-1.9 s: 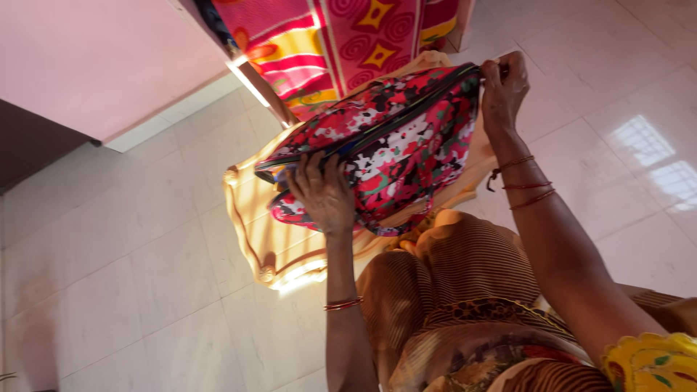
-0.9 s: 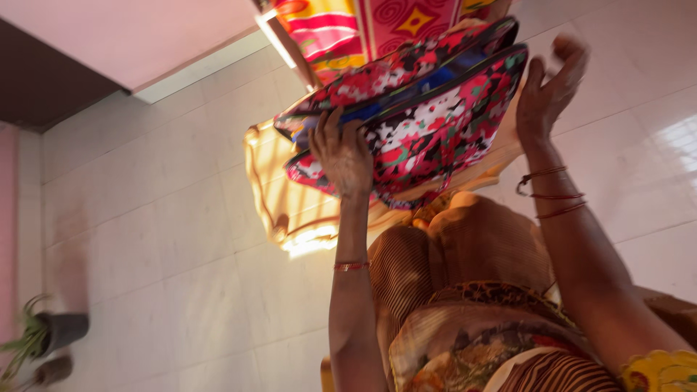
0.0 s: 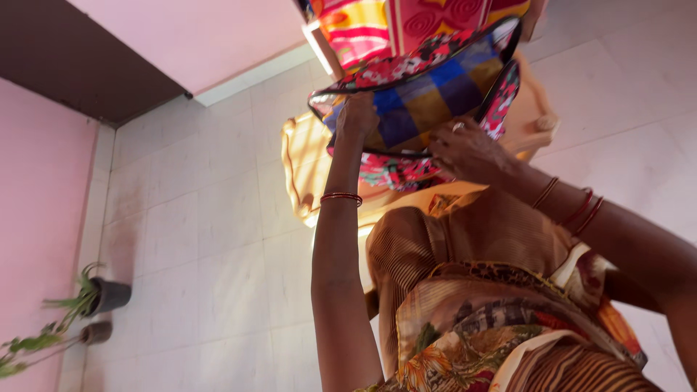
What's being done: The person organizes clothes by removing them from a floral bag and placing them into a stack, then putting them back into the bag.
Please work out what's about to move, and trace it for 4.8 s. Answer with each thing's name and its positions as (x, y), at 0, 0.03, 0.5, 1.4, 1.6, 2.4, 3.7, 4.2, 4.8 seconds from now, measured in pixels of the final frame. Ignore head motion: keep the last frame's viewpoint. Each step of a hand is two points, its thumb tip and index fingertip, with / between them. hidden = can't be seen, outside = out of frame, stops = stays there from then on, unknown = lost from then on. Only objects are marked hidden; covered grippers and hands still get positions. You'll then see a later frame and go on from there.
blue and gold checked cloth: (425, 103) (425, 103) (425, 103) (425, 103) (425, 103) (394, 113) (410, 88) (420, 93) (435, 132)
left hand: (378, 107)/(375, 101) (377, 109)/(373, 101) (373, 69)/(351, 34) (413, 133)/(417, 136) (402, 142)/(401, 149) (410, 147)/(403, 145) (355, 97)/(360, 100) (375, 108)/(354, 94) (333, 166)/(366, 143)
right hand: (434, 162)/(436, 150) (434, 163)/(435, 153) (441, 189)/(420, 168) (434, 192)/(426, 173) (438, 169)/(435, 161) (431, 129)/(401, 98) (422, 131)/(409, 91) (433, 123)/(415, 129) (461, 117)/(437, 115)

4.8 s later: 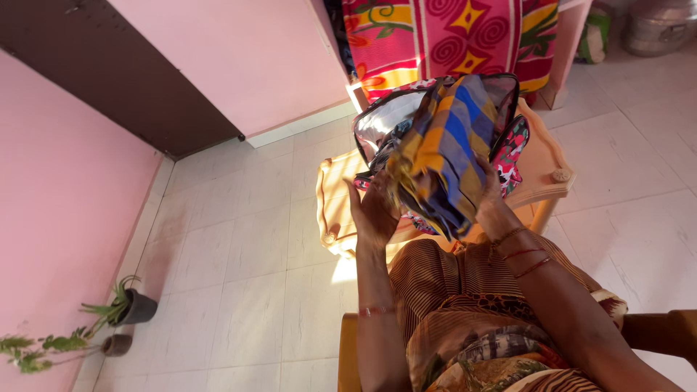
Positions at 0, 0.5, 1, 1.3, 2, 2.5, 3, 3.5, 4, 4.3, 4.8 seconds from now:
red floral zip bag: (441, 147) (441, 147) (441, 147) (441, 147) (441, 147) (441, 147) (441, 147) (441, 147) (437, 164) (434, 162) (441, 153)
blue and gold checked cloth: (444, 155) (407, 178) (280, 203) (269, 199) (341, 157) (344, 164) (341, 168) (334, 162) stops
navy and white patterned shirt: (392, 142) (392, 142) (392, 142) (392, 142) (392, 142) (392, 142) (392, 142) (392, 142) (394, 138) (399, 138) (401, 125)
left hand: (353, 182)/(385, 167) (406, 175)/(394, 161) (281, 203)/(272, 193) (272, 210)/(263, 205) (340, 174)/(333, 173) (344, 180)/(321, 177) (365, 199)/(341, 186) (429, 152)/(416, 144) (471, 256)/(442, 221) (473, 254)/(442, 218) (408, 177)/(421, 181)
right hand: (474, 153)/(452, 151) (432, 161)/(428, 159) (395, 150)/(400, 144) (422, 168)/(426, 136) (424, 170)/(435, 140) (426, 166)/(437, 134) (423, 172)/(434, 140) (445, 148)/(448, 119) (450, 196)/(438, 153) (449, 172)/(437, 149) (455, 158)/(449, 145)

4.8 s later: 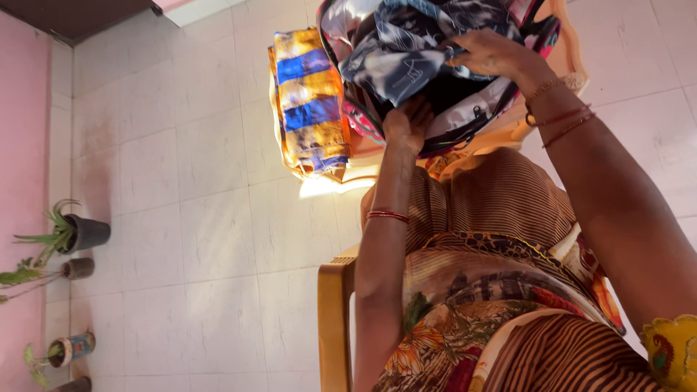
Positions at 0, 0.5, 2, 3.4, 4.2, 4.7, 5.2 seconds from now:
navy and white patterned shirt: (419, 46) (422, 51) (442, 57) (306, 147) (322, 100) (301, 105) (301, 105)
left hand: (394, 92)/(409, 94) (381, 69)/(387, 69) (409, 92)/(392, 65) (280, 163)/(279, 153) (310, 118)/(293, 119) (280, 81)/(259, 83) (433, 49)/(433, 60)
right hand: (451, 64)/(443, 46) (437, 88)/(434, 91) (473, 60)/(464, 60) (316, 131)/(322, 108) (351, 105)/(341, 78) (336, 167)/(324, 152) (441, 54)/(428, 46)

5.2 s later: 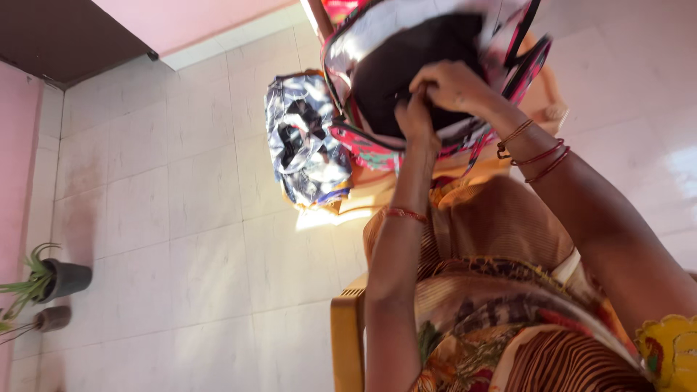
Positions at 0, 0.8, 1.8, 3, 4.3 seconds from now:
dark folded trousers: (412, 74) (404, 105) (405, 117) (267, 156) (296, 115)
left hand: (419, 87)/(419, 97) (422, 159)/(419, 165) (437, 154)/(433, 157) (251, 184)/(239, 175) (290, 145)/(248, 138)
right hand: (427, 91)/(415, 85) (397, 82)/(380, 46) (423, 95)/(411, 80) (276, 106)/(283, 83) (342, 149)/(335, 129)

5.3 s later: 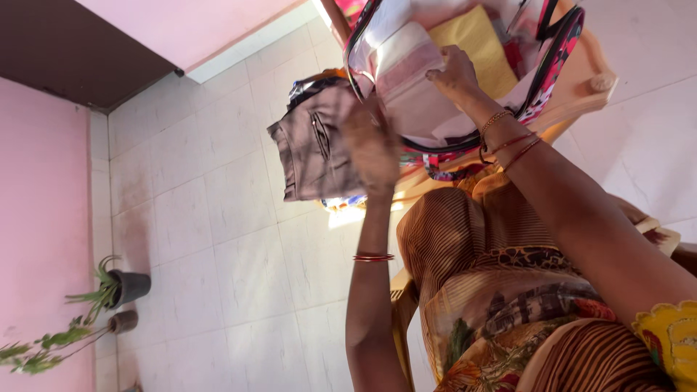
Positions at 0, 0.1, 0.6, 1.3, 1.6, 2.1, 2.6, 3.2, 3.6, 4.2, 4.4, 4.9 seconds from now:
red floral zip bag: (457, 74) (457, 74) (464, 77) (449, 89) stops
white folded cloth with colored border: (414, 85) (415, 82) (415, 78) (412, 95) (378, 189) (307, 196) (292, 132) (316, 136) (315, 164) stops
yellow folded cloth: (477, 52) (477, 52) (477, 52) (477, 52) (477, 52) (477, 52) (477, 52) (477, 52) (477, 52) (451, 67) (447, 66) (428, 75)
left hand: (384, 113)/(367, 103) (407, 122)/(397, 112) (428, 139)/(419, 152) (417, 141)/(353, 116) (365, 154)/(323, 138) (291, 184)/(283, 181) (292, 154)/(278, 145) (314, 158)/(293, 171) (335, 110)/(316, 103) (454, 113)/(430, 97) (451, 113)/(427, 96) (435, 111)/(415, 105)
right hand: (427, 75)/(441, 52) (428, 78)/(443, 54) (412, 91)/(428, 80) (431, 130)/(433, 81) (430, 145)/(412, 113) (342, 192)/(349, 145) (339, 177)/(332, 146) (348, 187)/(348, 154) (391, 74)/(384, 83) (468, 73)/(493, 51) (464, 69)/(492, 48) (440, 95)/(444, 72)

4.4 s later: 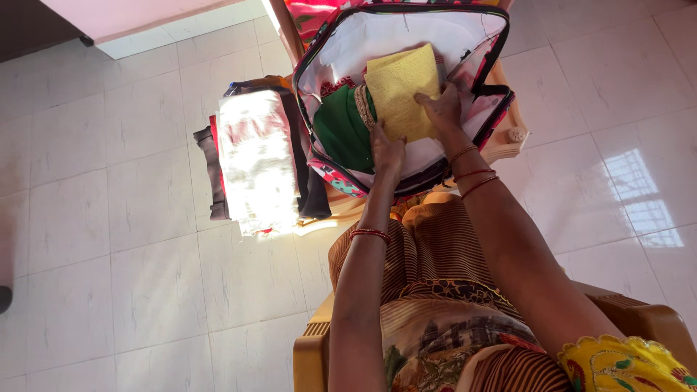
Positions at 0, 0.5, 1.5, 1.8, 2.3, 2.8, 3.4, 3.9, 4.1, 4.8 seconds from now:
red floral zip bag: (405, 103) (405, 103) (405, 103) (405, 103) (405, 103) (405, 103) (408, 120) (409, 123) (410, 122) (424, 108)
yellow folded cloth: (404, 93) (386, 98) (185, 139) (231, 155) (268, 139) stops
green cloth with gold trim: (345, 126) (345, 126) (345, 126) (345, 126) (345, 126) (345, 126) (351, 123) (338, 109) (344, 111) (398, 122)
left hand: (403, 138)/(381, 118) (388, 133)/(369, 124) (182, 154)/(172, 144) (220, 159)/(211, 148) (255, 149)/(247, 161) (310, 114)/(306, 107) (372, 180)/(359, 184) (373, 186)/(366, 186) (374, 189)/(372, 187) (373, 141)/(324, 101)
right hand: (418, 99)/(444, 84) (395, 119)/(401, 98) (389, 113)/(392, 89) (394, 153)/(397, 115) (401, 154)/(402, 115) (406, 134)/(405, 104) (346, 126)/(389, 103) (341, 133)/(350, 114) (349, 120)/(370, 99) (395, 115)/(392, 99)

